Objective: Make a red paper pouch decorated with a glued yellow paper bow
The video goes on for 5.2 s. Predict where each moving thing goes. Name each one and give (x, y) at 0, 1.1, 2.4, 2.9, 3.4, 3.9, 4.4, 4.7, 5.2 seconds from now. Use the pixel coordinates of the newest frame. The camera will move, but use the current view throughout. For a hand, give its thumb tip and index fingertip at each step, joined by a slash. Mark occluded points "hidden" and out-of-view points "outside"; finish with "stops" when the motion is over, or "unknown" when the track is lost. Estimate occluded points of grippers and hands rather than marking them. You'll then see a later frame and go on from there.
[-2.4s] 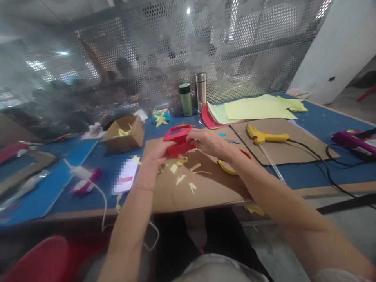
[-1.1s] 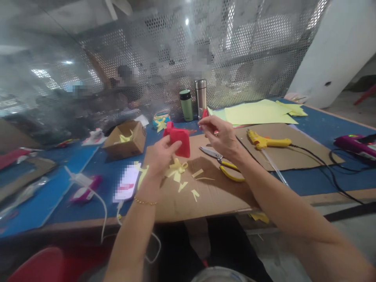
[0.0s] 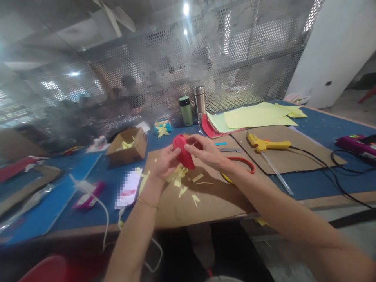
red paper pouch: (183, 151) (184, 151) (174, 145) (176, 145) (177, 146) (184, 153) (186, 157) (187, 158) (182, 145)
left hand: (182, 148)/(184, 142) (184, 146)/(184, 141) (171, 140)/(170, 135) (172, 139)/(172, 136) (175, 140)/(175, 137) (184, 145)/(185, 144) (188, 150)/(191, 149) (189, 152)/(191, 150) (189, 154)/(191, 149)
right hand: (184, 147)/(183, 145) (183, 147)/(184, 149) (181, 155)/(181, 155) (183, 153)/(188, 157) (181, 153)/(193, 160) (182, 147)/(198, 153) (188, 138)/(199, 145) (193, 129)/(203, 140) (187, 151)/(188, 148)

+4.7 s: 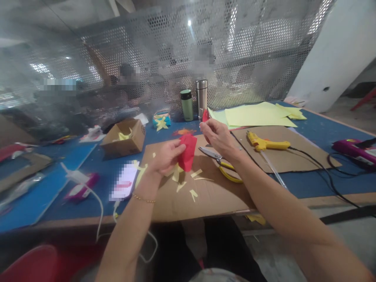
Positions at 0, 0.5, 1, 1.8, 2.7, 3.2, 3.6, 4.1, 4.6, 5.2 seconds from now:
red paper pouch: (187, 153) (182, 139) (183, 143) (188, 136) (186, 144) (189, 150) stops
left hand: (190, 146)/(191, 144) (188, 149)/(191, 143) (185, 151)/(190, 146) (169, 134)/(168, 131) (186, 145)/(182, 136) (191, 149)/(187, 142) (189, 153)/(187, 143) (186, 152)/(186, 143) (185, 152)/(187, 142) (188, 148)/(187, 142)
right hand: (196, 122)/(205, 135) (187, 145)/(187, 143) (187, 141)/(188, 142) (194, 141)/(199, 143) (199, 127)/(201, 135) (190, 143)/(186, 142) (191, 143)/(187, 143) (192, 143)/(188, 143) (192, 141)/(189, 143) (192, 140)/(190, 143)

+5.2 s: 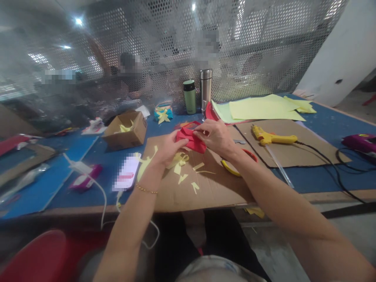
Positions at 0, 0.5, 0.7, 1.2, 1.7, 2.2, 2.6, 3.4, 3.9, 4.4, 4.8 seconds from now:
right hand: (194, 132)/(193, 135) (194, 133)/(193, 135) (193, 134)/(194, 135) (192, 134)/(195, 137) (195, 136)/(190, 137) (196, 138)/(193, 138) (194, 137)/(192, 138) (198, 135)/(191, 137) stops

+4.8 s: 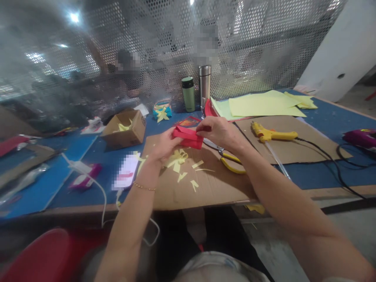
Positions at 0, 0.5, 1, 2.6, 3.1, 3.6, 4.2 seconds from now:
red paper pouch: (189, 137) (189, 138) (190, 141) (184, 134) (187, 135) (185, 133) (180, 124)
left hand: (189, 137)/(186, 131) (188, 138)/(186, 132) (191, 143)/(188, 136) (178, 127)/(178, 126) (183, 128)/(184, 128) (179, 129)/(179, 126) (172, 122)/(172, 119)
right hand: (199, 133)/(196, 135) (196, 133)/(192, 136) (193, 135)/(193, 137) (199, 115)/(200, 118) (190, 128)/(189, 129) (191, 125)/(192, 130) (192, 148)/(197, 154)

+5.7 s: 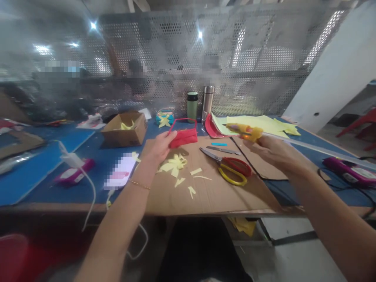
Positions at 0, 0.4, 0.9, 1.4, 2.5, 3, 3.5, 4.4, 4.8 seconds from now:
yellow hot glue gun: (251, 133) (213, 146) (214, 147) (214, 147) (214, 147) (259, 142) (265, 152) stops
yellow paper bow: (175, 164) (175, 164) (175, 164) (175, 164) (175, 164) (175, 164) (175, 164) (184, 154) (189, 146)
left hand: (179, 132)/(178, 133) (183, 135)/(182, 138) (185, 136)/(185, 139) (185, 136)/(185, 139) (184, 136)/(186, 138) (177, 130)/(176, 133) (175, 128)/(175, 130) (178, 132)/(176, 136) (184, 135)/(184, 137)
right hand: (237, 140)/(237, 145) (206, 154)/(217, 162) (206, 154)/(219, 162) (208, 153)/(218, 163) (208, 153)/(215, 162) (261, 150)/(256, 145) (214, 153)/(225, 163) (193, 152)/(197, 157) (192, 145)/(198, 151)

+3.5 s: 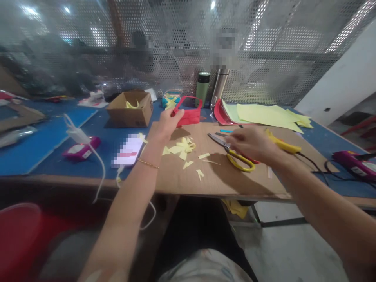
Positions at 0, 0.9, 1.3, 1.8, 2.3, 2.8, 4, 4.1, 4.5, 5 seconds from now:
red paper pouch: (189, 117) (191, 121) (192, 123) (193, 125) (192, 127) stops
yellow paper bow: (184, 146) (194, 137) (200, 129) stops
left hand: (184, 110)/(184, 112) (187, 114)/(185, 118) (194, 117)/(194, 120) (201, 117)/(199, 121) (201, 118)/(199, 123) (202, 117)/(198, 123) (200, 119)/(197, 125) (200, 119)/(198, 124) (199, 118)/(198, 122) (200, 119)/(201, 123)
right hand: (224, 137)/(234, 148) (203, 135)/(206, 141) (202, 128)/(208, 135) (206, 125)/(211, 133) (206, 125)/(210, 133) (206, 126)/(209, 132) (206, 127)/(210, 134) (206, 127)/(209, 134) (211, 121)/(214, 129) (204, 125)/(219, 123)

